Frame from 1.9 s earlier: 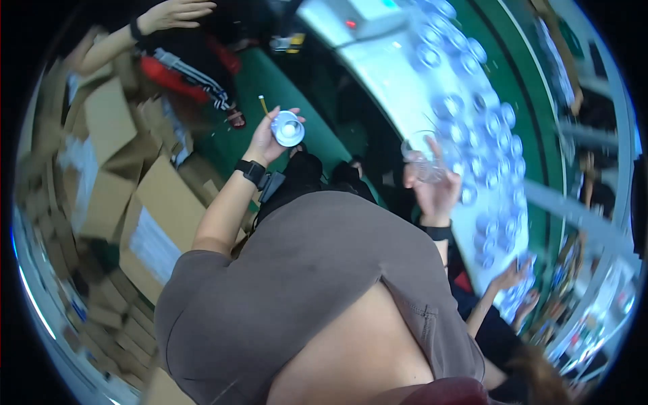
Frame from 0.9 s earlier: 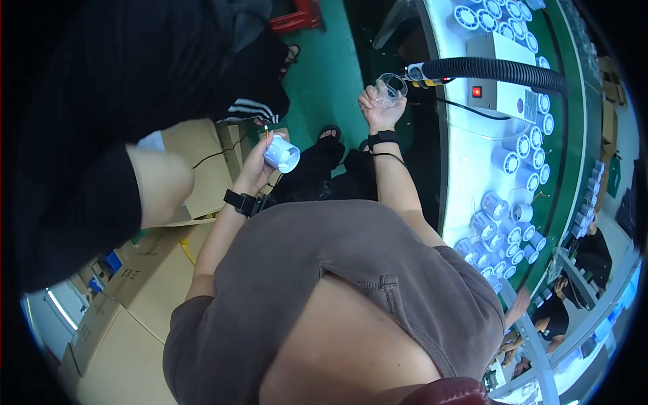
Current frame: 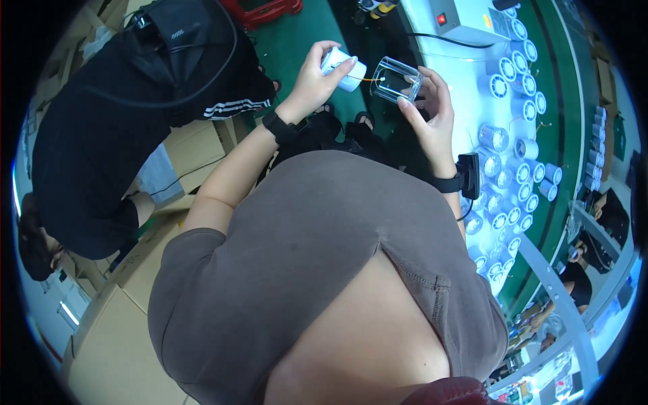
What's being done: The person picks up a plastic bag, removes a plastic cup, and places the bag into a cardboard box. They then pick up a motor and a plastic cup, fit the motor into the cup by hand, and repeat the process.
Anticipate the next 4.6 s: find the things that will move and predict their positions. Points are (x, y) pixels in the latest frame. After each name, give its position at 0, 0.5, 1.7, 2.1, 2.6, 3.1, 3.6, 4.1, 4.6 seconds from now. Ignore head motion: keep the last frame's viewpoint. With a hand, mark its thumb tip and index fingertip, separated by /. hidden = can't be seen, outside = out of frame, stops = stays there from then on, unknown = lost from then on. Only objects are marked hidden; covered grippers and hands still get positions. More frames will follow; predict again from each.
white cylindrical motor with wire: (344, 70) (372, 79) (390, 76) (398, 86) (465, 124) (510, 148) (511, 154) stops
clear plastic cup: (397, 81) (400, 93) (395, 78) (401, 88) (468, 128) (510, 148) (511, 154) stops
white cylindrical motor with wire: (526, 148) (526, 148) (526, 148) (526, 148) (526, 148) (526, 148) (526, 148) (525, 148) (463, 115)
left hand: (350, 63)/(339, 49) (375, 68)/(368, 50) (364, 45)/(399, 40) (373, 64)/(410, 57) (457, 80)/(471, 96) (542, 136)/(539, 132) (537, 161)/(527, 155) (524, 135)/(517, 141) (466, 77)/(476, 107)
right hand: (399, 101)/(419, 70) (404, 113)/(419, 79) (400, 108)/(419, 62) (393, 117)/(418, 74) (465, 146)/(486, 127) (505, 149)/(517, 146) (539, 211)/(542, 207) (521, 148)/(537, 147) (483, 122)/(476, 105)

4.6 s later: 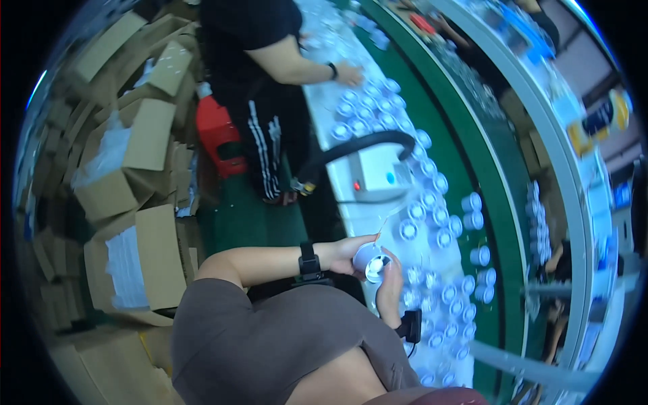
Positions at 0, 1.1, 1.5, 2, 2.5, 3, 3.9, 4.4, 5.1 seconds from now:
white cylindrical motor with wire: (372, 263) (296, 208) (290, 201) (272, 221) (302, 264) (293, 254) (207, 266) (205, 262) (245, 229)
clear plastic cup: hidden hidden hidden hidden (447, 349) (417, 330) (306, 195) (292, 200) (297, 228)
left hand: (375, 232)/(385, 254) (298, 199)/(292, 195) (300, 208)/(290, 183) (274, 208)/(274, 214) (306, 237)/(321, 258) (291, 229)/(305, 245) (192, 250)/(205, 252) (190, 246)/(203, 249) (241, 211)/(253, 216)
right hand: (385, 265)/(383, 253) (379, 283)/(376, 278) (376, 284)/(374, 277) (438, 358)/(439, 355) (437, 348)/(455, 343) (433, 338)/(418, 317) (313, 194)/(295, 198) (292, 197)/(302, 193) (290, 241)/(308, 223)

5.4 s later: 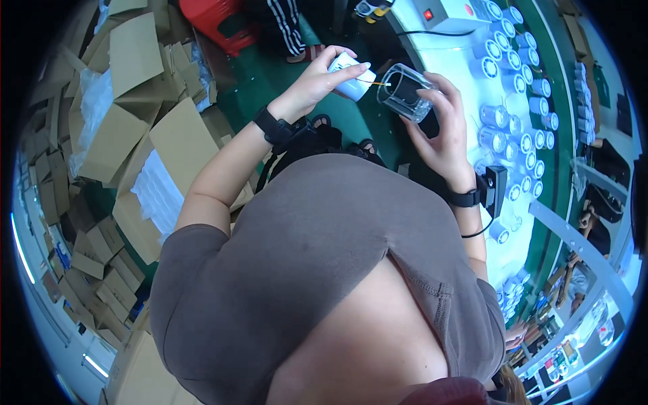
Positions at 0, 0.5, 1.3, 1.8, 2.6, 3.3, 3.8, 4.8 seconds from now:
white cylindrical motor with wire: (351, 77) (404, 104) (419, 110) (413, 113) (421, 98) (418, 103) (442, 104) (521, 115)
clear plastic cup: (407, 92) (430, 118) (424, 113) (418, 115) (425, 101) (422, 105) (445, 107) (521, 115)
left hand: (364, 68)/(356, 58) (404, 79)/(407, 79) (399, 80)/(419, 77) (400, 77)/(415, 78) (400, 64)/(423, 65) (405, 74)/(430, 64) (404, 57)/(410, 71) (490, 117)/(486, 122)
right hand: (414, 114)/(427, 85) (429, 138)/(450, 101) (418, 143)/(446, 96) (428, 126)/(440, 87) (425, 127)/(438, 83) (412, 132)/(436, 89) (443, 116)/(460, 100) (531, 138)/(542, 134)

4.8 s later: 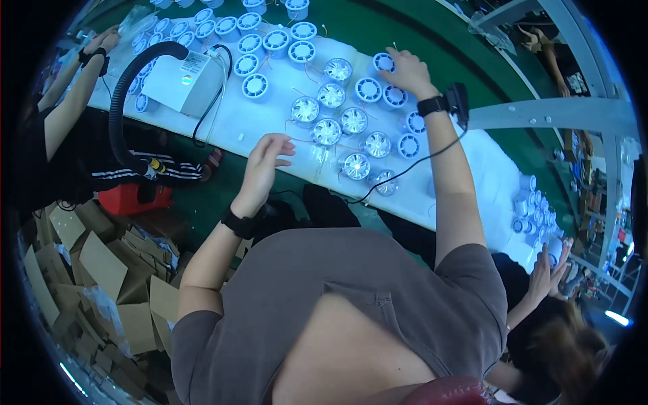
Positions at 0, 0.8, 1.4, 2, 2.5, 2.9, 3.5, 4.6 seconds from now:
white cylindrical motor with wire: (384, 64) (267, 154) (173, 207) (177, 175) (161, 192) (175, 183) (199, 217) (183, 274)
clear plastic cup: hidden hidden hidden hidden hidden hidden (476, 157) (189, 173)
left hand: (278, 137)/(289, 140) (282, 119)/(322, 126) (174, 190)/(185, 186) (175, 169)/(185, 164) (178, 172)/(165, 169) (164, 179)/(172, 174) (186, 215)/(197, 211) (178, 276)/(185, 269)
right hand: (384, 69)/(393, 50) (301, 159)/(301, 119) (209, 206)/(201, 180) (238, 201)/(236, 180) (249, 187)/(251, 170) (398, 164)/(399, 155) (463, 150)/(485, 148) (196, 180)/(185, 162)

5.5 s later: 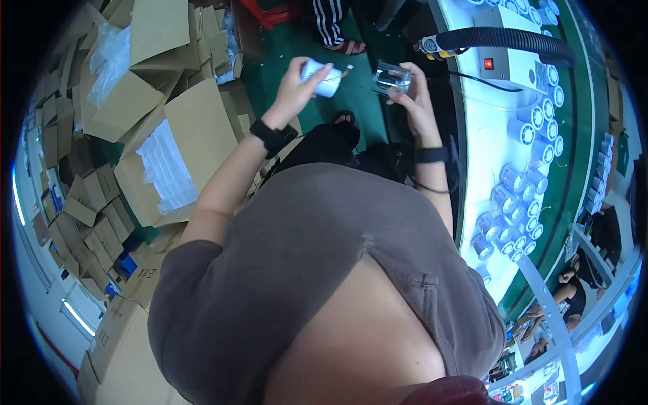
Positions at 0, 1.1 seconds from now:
white cylindrical motor with wire: (321, 78) (421, 113)
clear plastic cup: (392, 79) (445, 133)
left hand: (326, 69)/(315, 65) (413, 81)/(428, 93)
right hand: (396, 93)/(401, 64) (445, 155)/(464, 118)

